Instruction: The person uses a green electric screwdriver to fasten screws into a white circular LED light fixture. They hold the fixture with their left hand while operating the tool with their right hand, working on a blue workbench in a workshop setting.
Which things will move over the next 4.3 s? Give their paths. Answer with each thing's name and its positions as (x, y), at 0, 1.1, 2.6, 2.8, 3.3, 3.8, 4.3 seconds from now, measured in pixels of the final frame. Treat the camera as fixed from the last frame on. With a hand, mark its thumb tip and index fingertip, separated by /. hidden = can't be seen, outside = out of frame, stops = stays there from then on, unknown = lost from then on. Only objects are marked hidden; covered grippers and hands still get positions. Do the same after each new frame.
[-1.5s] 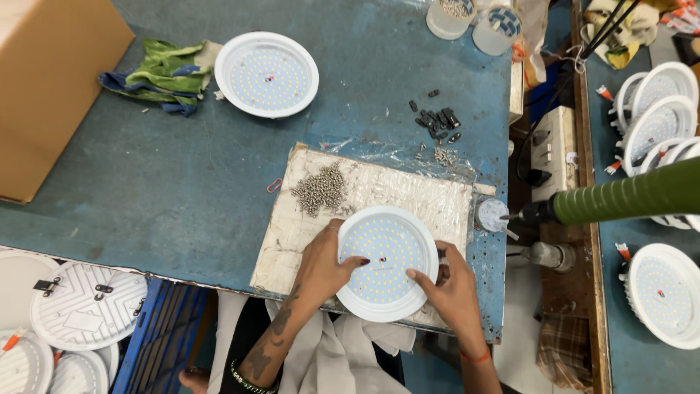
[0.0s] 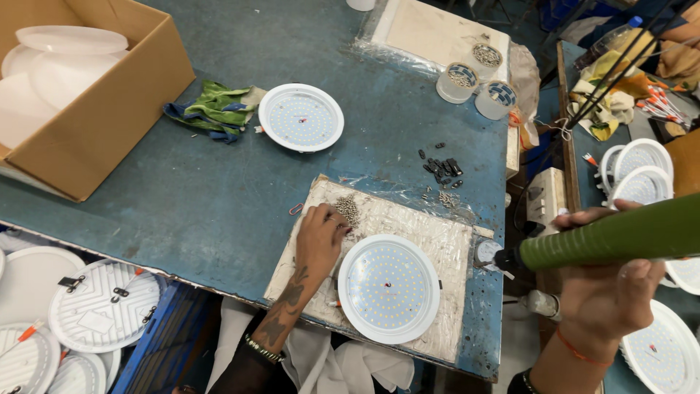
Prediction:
green electric screwdriver: (607, 240) (581, 304) (549, 323) (547, 321) (540, 326) (570, 325) (571, 329)
small metal screw: hidden (411, 305) (409, 293) (407, 293) (403, 290) (405, 296) (407, 303)
left hand: (345, 229)/(344, 223) (400, 299)/(403, 292) (393, 331)/(402, 285) (395, 329)/(400, 284) (399, 330)/(400, 284) (395, 341)/(398, 290) (327, 241)/(326, 237)
right hand: (639, 267)/(615, 220) (640, 349)/(534, 280) (556, 355)/(505, 290) (554, 352)/(501, 288) (538, 358)/(492, 291) (601, 366)/(522, 294) (605, 368)/(535, 302)

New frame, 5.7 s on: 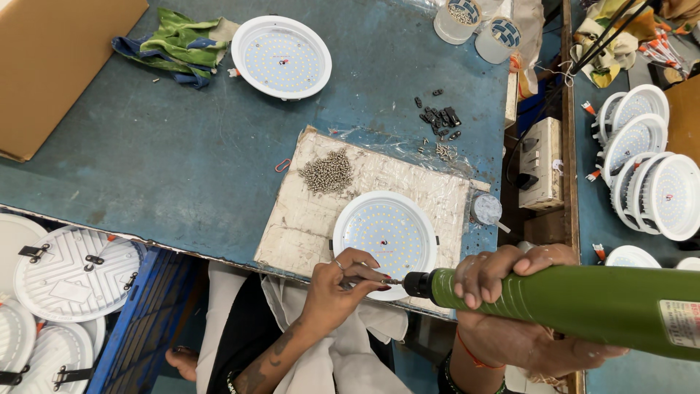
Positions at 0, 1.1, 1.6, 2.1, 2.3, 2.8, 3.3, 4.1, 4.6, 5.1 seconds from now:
green electric screwdriver: (563, 302) (486, 285) (476, 286) (485, 287) (482, 286) (464, 283) (546, 290) (597, 294) (579, 288) (576, 284)
small metal screw: (388, 281) (363, 269) (360, 269) (360, 269) (359, 269) (357, 268) (361, 270) (361, 270) hidden hidden
left hand: (377, 283)/(374, 267) (362, 243)/(335, 220) (362, 245)/(332, 225) (363, 245)/(333, 229) (363, 245)/(333, 229) (364, 243)/(333, 229) (332, 216)/(323, 215) (351, 231)/(348, 226) (388, 266)/(378, 247) (399, 270)/(387, 252)
right hand: (636, 359)/(522, 282) (506, 314)/(447, 258) (493, 319)/(439, 257) (499, 327)/(442, 266) (498, 322)/(440, 262) (478, 310)/(425, 254) (573, 337)/(506, 264) (651, 353)/(561, 270) (655, 346)/(539, 266) (647, 336)/(535, 261)

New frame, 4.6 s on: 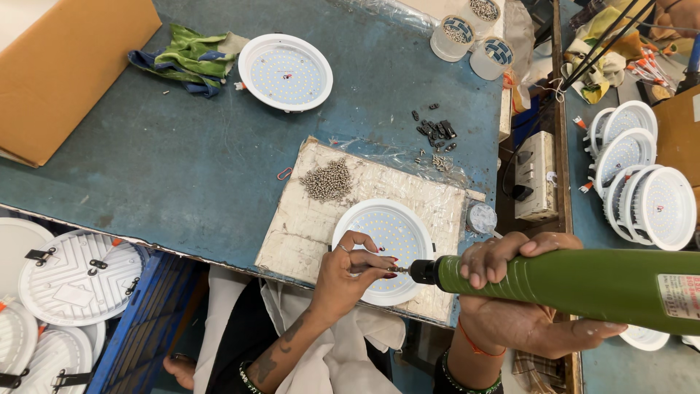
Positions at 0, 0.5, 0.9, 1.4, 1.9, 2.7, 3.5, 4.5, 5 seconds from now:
green electric screwdriver: (563, 283) (560, 280) (546, 223) (495, 195) (482, 177) (479, 157) (471, 163) (496, 172) (578, 217)
small metal screw: (392, 269) (395, 269) (409, 230) (400, 223) (398, 216) (403, 223) (403, 218) hidden hidden
left hand: (384, 268)/(374, 250) (394, 272)/(383, 255) (410, 297)/(391, 243) (397, 312)/(395, 251) (392, 301)/(394, 249) (388, 299)/(395, 251) (384, 298)/(395, 250) (382, 302)/(396, 252) (380, 305)/(397, 255)
right hand: (635, 337)/(526, 264) (628, 328)/(522, 259) (568, 259)/(517, 205) (508, 217)/(472, 181) (498, 194)/(454, 172) (513, 160)/(451, 161) (496, 171)/(444, 162) (526, 183)/(463, 174) (604, 241)/(531, 211)

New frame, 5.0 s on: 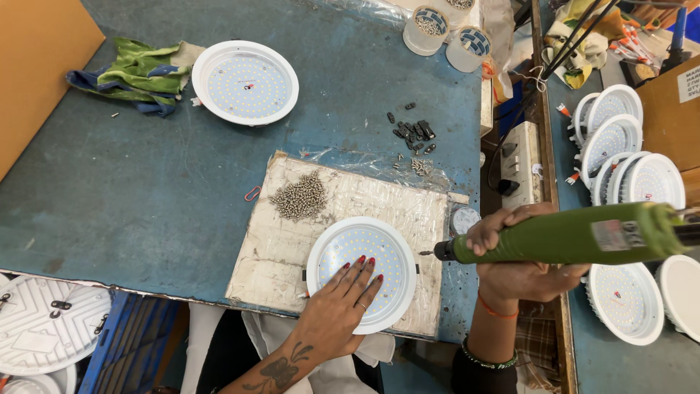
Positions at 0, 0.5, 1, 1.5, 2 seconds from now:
green electric screwdriver: (560, 238) (519, 238) (519, 241) (531, 246) (506, 229)
right hand: (588, 266)/(512, 230) (541, 266)/(485, 228) (539, 272)/(496, 223) (555, 281)/(489, 226) (532, 261)/(469, 218)

